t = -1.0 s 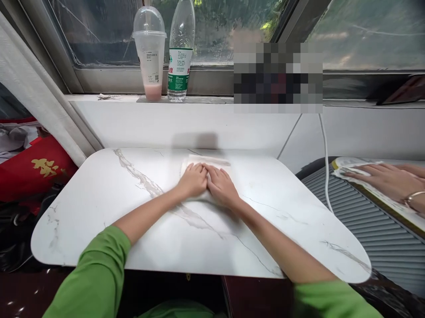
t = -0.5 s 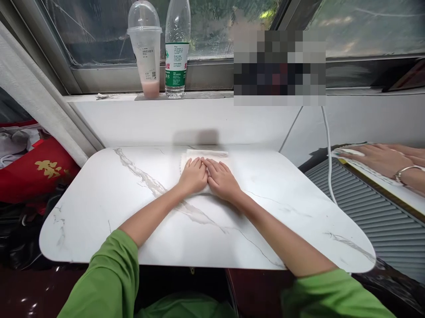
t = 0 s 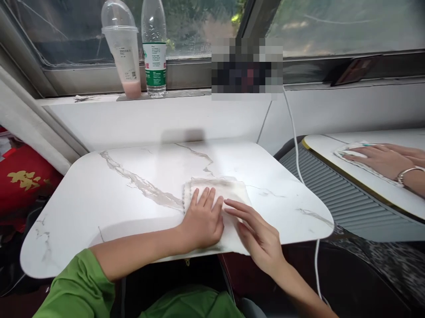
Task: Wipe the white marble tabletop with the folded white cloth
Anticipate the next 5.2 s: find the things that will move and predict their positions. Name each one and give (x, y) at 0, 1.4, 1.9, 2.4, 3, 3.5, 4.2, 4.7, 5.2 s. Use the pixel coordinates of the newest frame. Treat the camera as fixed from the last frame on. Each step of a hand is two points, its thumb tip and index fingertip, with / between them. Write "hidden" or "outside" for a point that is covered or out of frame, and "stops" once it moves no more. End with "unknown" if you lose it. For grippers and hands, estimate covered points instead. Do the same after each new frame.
folded white cloth: (216, 215) (187, 160) (186, 160) (186, 160) (269, 224) (261, 170) (245, 169) (240, 208) (218, 154)
left hand: (223, 218)/(221, 197) (185, 160)/(183, 152) unknown

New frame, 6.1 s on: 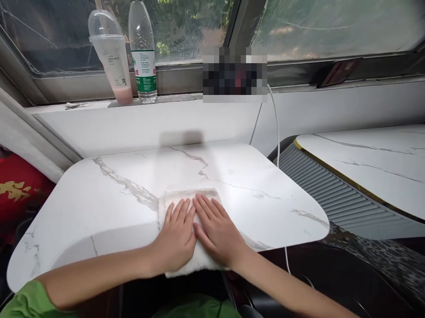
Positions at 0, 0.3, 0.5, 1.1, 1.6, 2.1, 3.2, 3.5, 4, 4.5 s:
folded white cloth: (193, 227) (184, 170) (182, 162) (174, 233) (154, 174) (154, 166) (121, 164) (123, 171) (88, 245) (80, 186)
left hand: (192, 226)/(197, 205) (183, 168)/(183, 158) (183, 156)/(184, 150) (180, 239)/(180, 212) (153, 170)/(155, 162) (153, 160)/(155, 154) (120, 157)/(124, 153) (122, 167)/(124, 161) (88, 245)/(94, 220) (78, 182)/(84, 177)
right hand: (194, 222)/(189, 199) (185, 164)/(181, 159) (186, 152)/(181, 152) (177, 235)/(170, 207) (156, 174)/(154, 163) (153, 165)/(154, 155) (119, 165)/(116, 156) (120, 176)/(121, 163) (82, 264)/(81, 230) (77, 193)/(80, 178)

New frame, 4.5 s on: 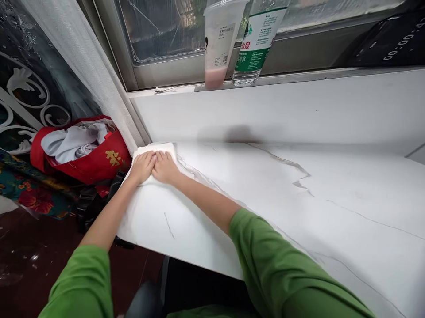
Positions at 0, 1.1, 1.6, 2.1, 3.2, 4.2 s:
folded white cloth: (154, 163) (194, 182) (199, 157) (258, 235) (315, 254) (315, 182)
left hand: (155, 158)/(157, 155) (199, 180)/(200, 171) (203, 151)/(206, 152) (258, 237)/(258, 208) (333, 260)/(321, 223) (331, 185)/(323, 166)
right hand: (152, 168)/(154, 155) (195, 191)/(191, 172) (200, 162)/(198, 150) (270, 238)/(256, 207) (323, 256)/(322, 217) (330, 186)/(320, 167)

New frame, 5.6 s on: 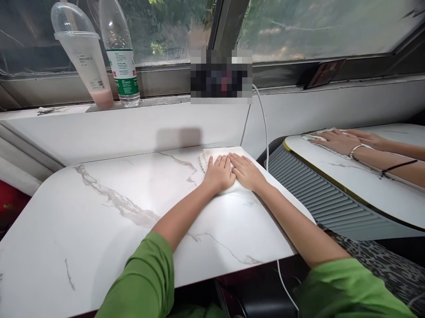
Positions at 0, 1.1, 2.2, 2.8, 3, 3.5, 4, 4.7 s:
folded white cloth: (225, 170) (186, 164) (170, 207) (162, 167) (161, 172) (153, 259) (132, 184) (118, 207)
left hand: (232, 173)/(228, 159) (191, 163)/(190, 154) (171, 206)/(176, 192) (160, 166)/(163, 157) (160, 174)/(162, 163) (159, 265)/(161, 233) (128, 183)/(131, 174) (118, 213)/(124, 195)
right hand: (234, 169)/(227, 158) (193, 158)/(188, 152) (173, 200)/(166, 188) (165, 163)/(161, 157) (165, 171)/(161, 162) (161, 256)/(151, 228) (134, 184)/(132, 172) (122, 207)/(122, 190)

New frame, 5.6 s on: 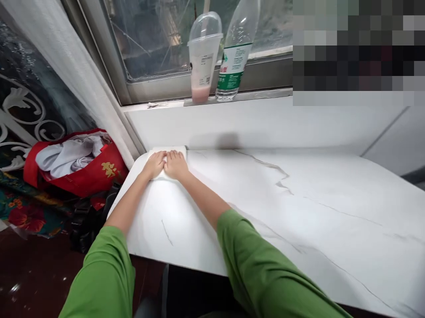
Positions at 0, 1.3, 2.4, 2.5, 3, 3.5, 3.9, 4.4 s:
folded white cloth: (167, 163) (164, 168) (226, 195) (223, 177) (223, 162) (274, 227) (292, 209) (270, 160)
left hand: (163, 161)/(168, 157) (164, 169)/(166, 161) (229, 197)/(230, 181) (225, 179)/(226, 167) (225, 162)/(225, 154) (286, 230)/(275, 204) (307, 212)/(298, 192) (276, 159)/(273, 152)
right hand: (165, 164)/(168, 154) (166, 168)/(166, 159) (231, 193)/(227, 177) (228, 175)/(223, 163) (229, 160)/(222, 153) (287, 222)/(269, 200) (308, 203)/(286, 188) (280, 155)/(267, 153)

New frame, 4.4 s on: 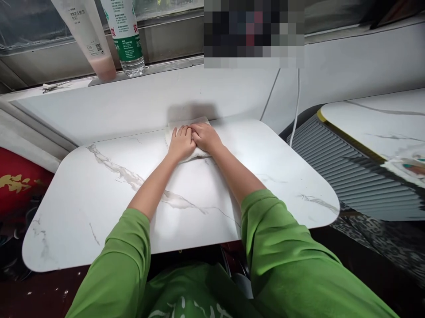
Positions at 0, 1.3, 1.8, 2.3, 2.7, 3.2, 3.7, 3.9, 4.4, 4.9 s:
folded white cloth: (189, 139) (244, 132) (238, 136) (228, 205) (210, 165) (198, 137) (197, 209) (191, 217) (172, 147) (173, 149)
left hand: (191, 137)/(192, 130) (252, 130)/(250, 122) (244, 136)/(243, 125) (241, 211)/(238, 187) (218, 167)/(218, 152) (202, 135)/(205, 128) (207, 216)/(205, 191) (200, 225)/(200, 199) (171, 144)/(175, 137) (172, 149)/(175, 140)
right hand: (194, 133)/(187, 132) (255, 127)/(242, 122) (247, 133)/(239, 124) (241, 203)/(232, 182) (219, 161)/(213, 150) (205, 132)/(199, 127) (202, 209)/(194, 184) (197, 212)/(185, 190) (174, 138)/(171, 138) (177, 143)/(172, 138)

